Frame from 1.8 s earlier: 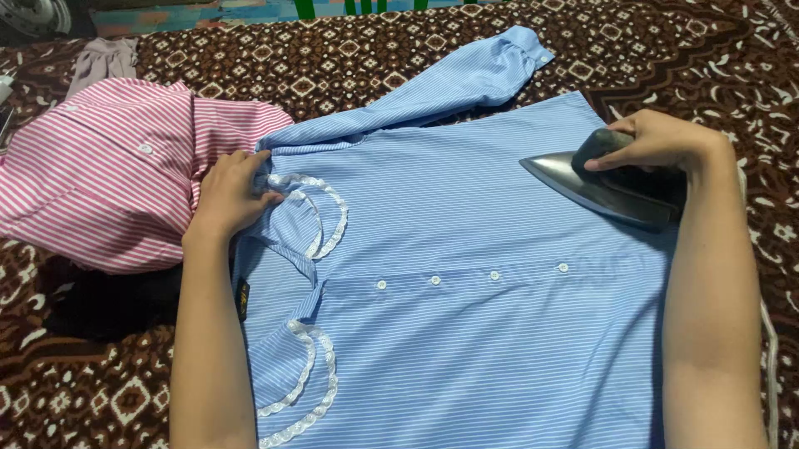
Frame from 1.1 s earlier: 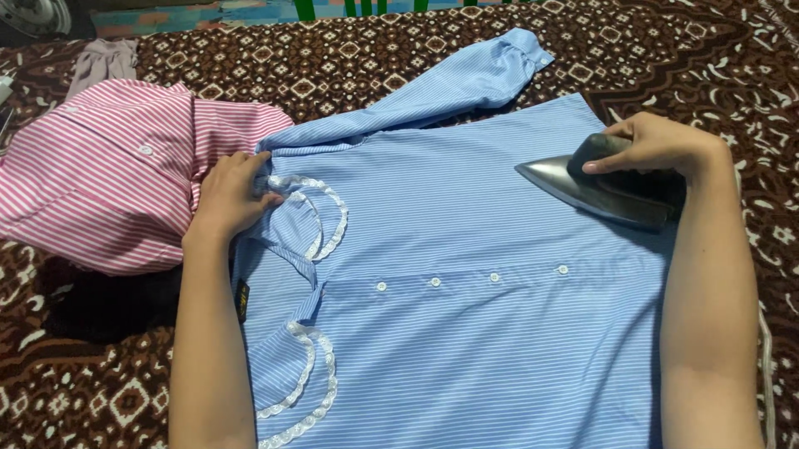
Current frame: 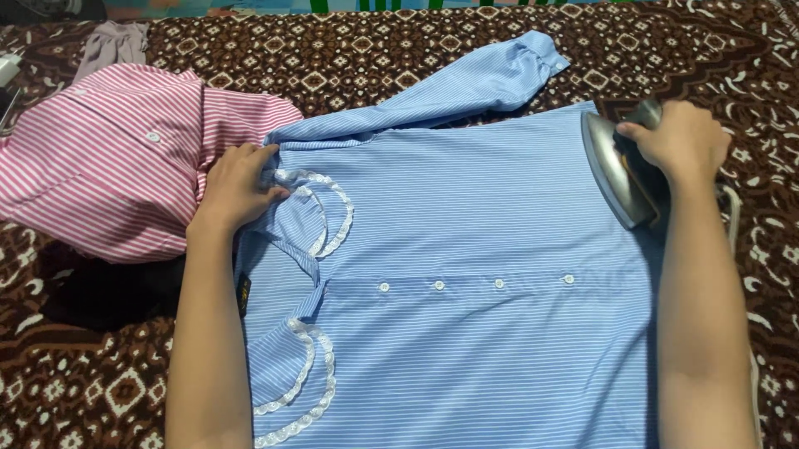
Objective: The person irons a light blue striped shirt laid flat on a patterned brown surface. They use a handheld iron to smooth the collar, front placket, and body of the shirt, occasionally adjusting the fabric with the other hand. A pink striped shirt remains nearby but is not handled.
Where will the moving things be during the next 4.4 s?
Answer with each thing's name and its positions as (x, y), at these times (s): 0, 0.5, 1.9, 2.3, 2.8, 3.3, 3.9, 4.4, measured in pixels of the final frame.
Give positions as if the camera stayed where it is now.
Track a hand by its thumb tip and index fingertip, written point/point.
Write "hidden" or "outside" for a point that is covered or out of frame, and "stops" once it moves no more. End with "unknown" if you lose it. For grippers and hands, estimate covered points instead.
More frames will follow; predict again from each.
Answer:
black and silver iron: (628, 168) (620, 211) (608, 192) (558, 199) (431, 228) (611, 232) (405, 244) (642, 220)
right hand: (614, 124)/(655, 138) (586, 190)/(604, 190) (575, 162)/(606, 155) (503, 166)/(542, 161) (367, 226)/(404, 204) (560, 204)/(598, 198) (327, 254)/(369, 229) (590, 183)/(637, 191)

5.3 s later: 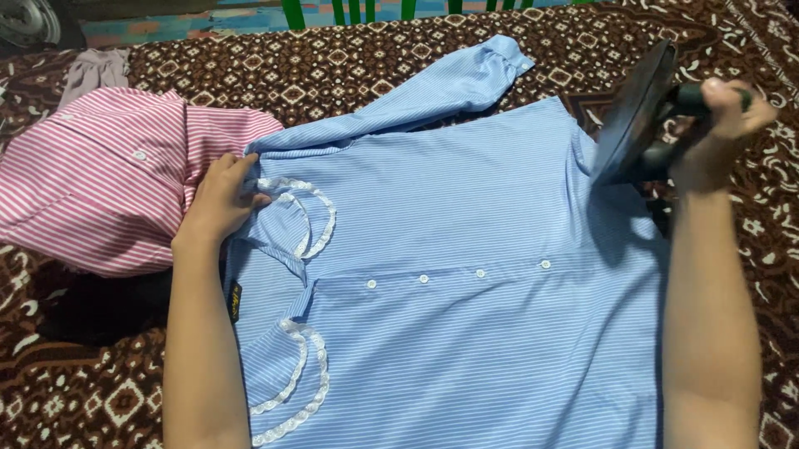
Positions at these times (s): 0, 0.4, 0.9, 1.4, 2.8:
black and silver iron: (649, 122) (703, 116) (729, 141) (711, 144) (711, 144)
right hand: (712, 88)/(732, 87) (778, 98)/(797, 108) (793, 151)/(798, 157) (647, 224)/(658, 234) (627, 446)/outside

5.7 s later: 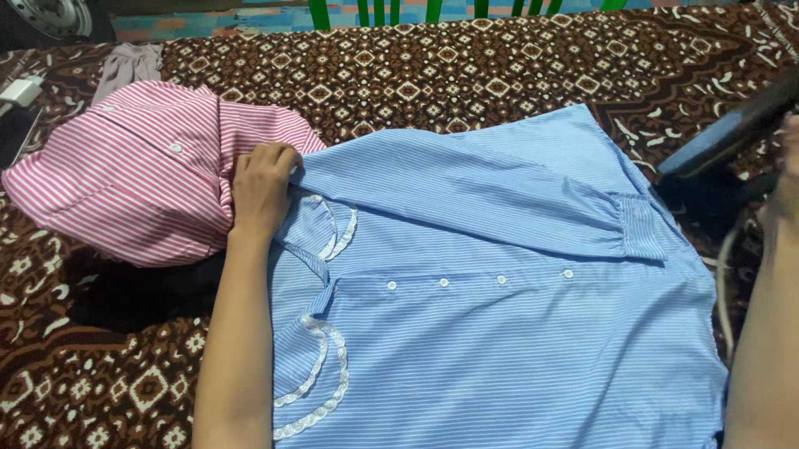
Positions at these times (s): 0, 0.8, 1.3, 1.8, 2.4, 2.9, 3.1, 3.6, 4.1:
black and silver iron: (734, 150) (443, 179) (463, 173) (429, 196) (502, 211) (492, 205) (440, 190) (544, 196) (483, 181)
left hand: (289, 184)/(295, 169) (290, 175)/(294, 169) (287, 174)/(300, 168) (282, 168)/(298, 161) (276, 172)/(289, 165) (297, 171)/(313, 156) (293, 175)/(320, 165) (283, 178)/(315, 171) (383, 187)/(385, 159)
right hand: (776, 113)/(762, 144) (401, 171)/(417, 139) (418, 161)/(441, 133) (388, 187)/(404, 160) (458, 209)/(475, 186) (454, 197)/(473, 172) (406, 178)/(425, 149) (512, 162)/(549, 145) (446, 156)/(474, 134)

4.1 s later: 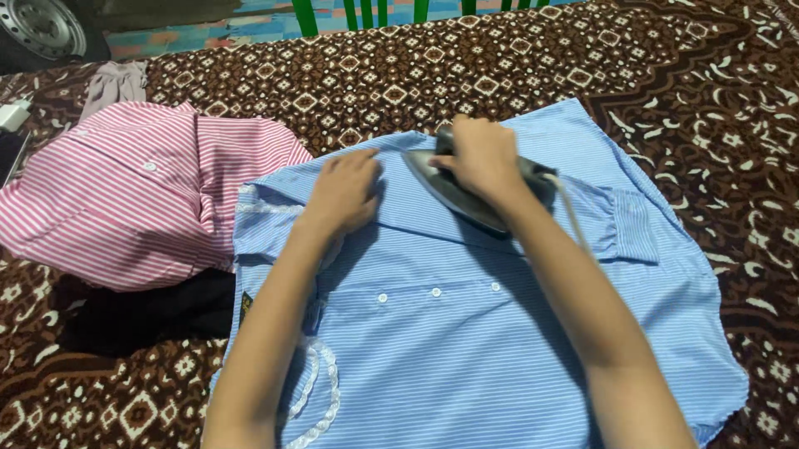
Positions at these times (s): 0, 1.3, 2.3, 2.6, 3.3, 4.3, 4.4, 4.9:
black and silver iron: (477, 185) (442, 169) (477, 179) (523, 193) (440, 172) (537, 220) (536, 218) (380, 207)
left hand: (376, 196)/(377, 168) (330, 199)/(322, 167) (327, 201)/(314, 169) (327, 201)/(314, 169) (327, 210)/(312, 170) (268, 215)/(301, 181) stops
right hand: (437, 163)/(465, 139) (402, 150)/(428, 123) (431, 164)/(461, 139) (485, 166)/(520, 148) (393, 163)/(417, 132) (510, 223)/(519, 204) (511, 221)/(519, 201) (346, 210)/(352, 182)

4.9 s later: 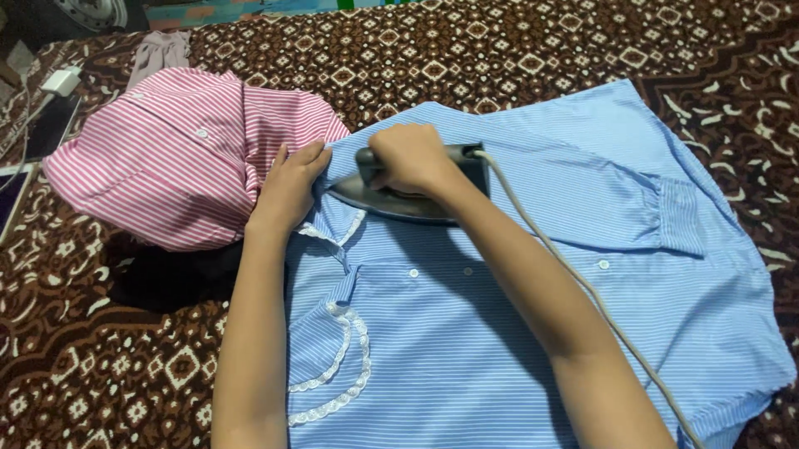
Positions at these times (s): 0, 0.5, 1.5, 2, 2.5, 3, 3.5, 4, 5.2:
black and silver iron: (412, 185) (549, 203) (513, 175) (576, 186) (458, 175) (575, 183) (465, 184) (548, 185) (593, 183)
left hand: (302, 185)/(329, 152) (297, 183)/(322, 153) (311, 185)/(343, 156) (310, 183)/(344, 158) (315, 182)/(345, 156) (318, 182)/(342, 158) (317, 179)/(343, 160) (321, 182)/(338, 159) (304, 180)/(336, 158)
right hand: (377, 186)/(385, 158) (510, 200)/(528, 174) (497, 139)/(516, 116) (544, 165)/(558, 139) (423, 181)/(434, 151) (519, 184)/(560, 162) (410, 189)/(441, 160) (488, 182)/(524, 160) (535, 153)/(583, 156)

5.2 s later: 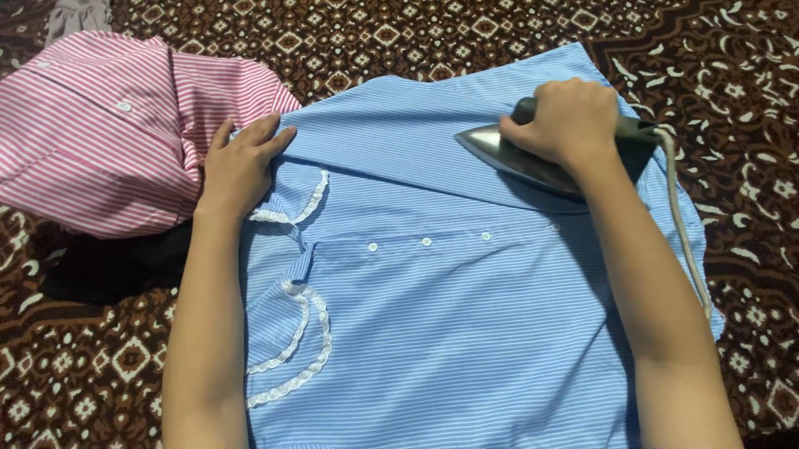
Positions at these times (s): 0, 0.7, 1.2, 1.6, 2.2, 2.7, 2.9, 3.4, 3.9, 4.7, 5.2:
black and silver iron: (552, 150) (404, 147) (543, 144) (432, 132) (448, 117) (551, 149) (554, 147) (430, 119) (538, 131) (433, 105) (518, 158)
right hand: (495, 121)/(542, 122) (349, 126)/(383, 114) (494, 107)/(533, 107) (375, 103)/(413, 97) (393, 86)/(426, 80) (504, 122)/(540, 114) (509, 118)/(544, 115) (381, 101)/(414, 77) (484, 105)/(526, 96) (377, 72)/(417, 59) (464, 147)/(496, 134)

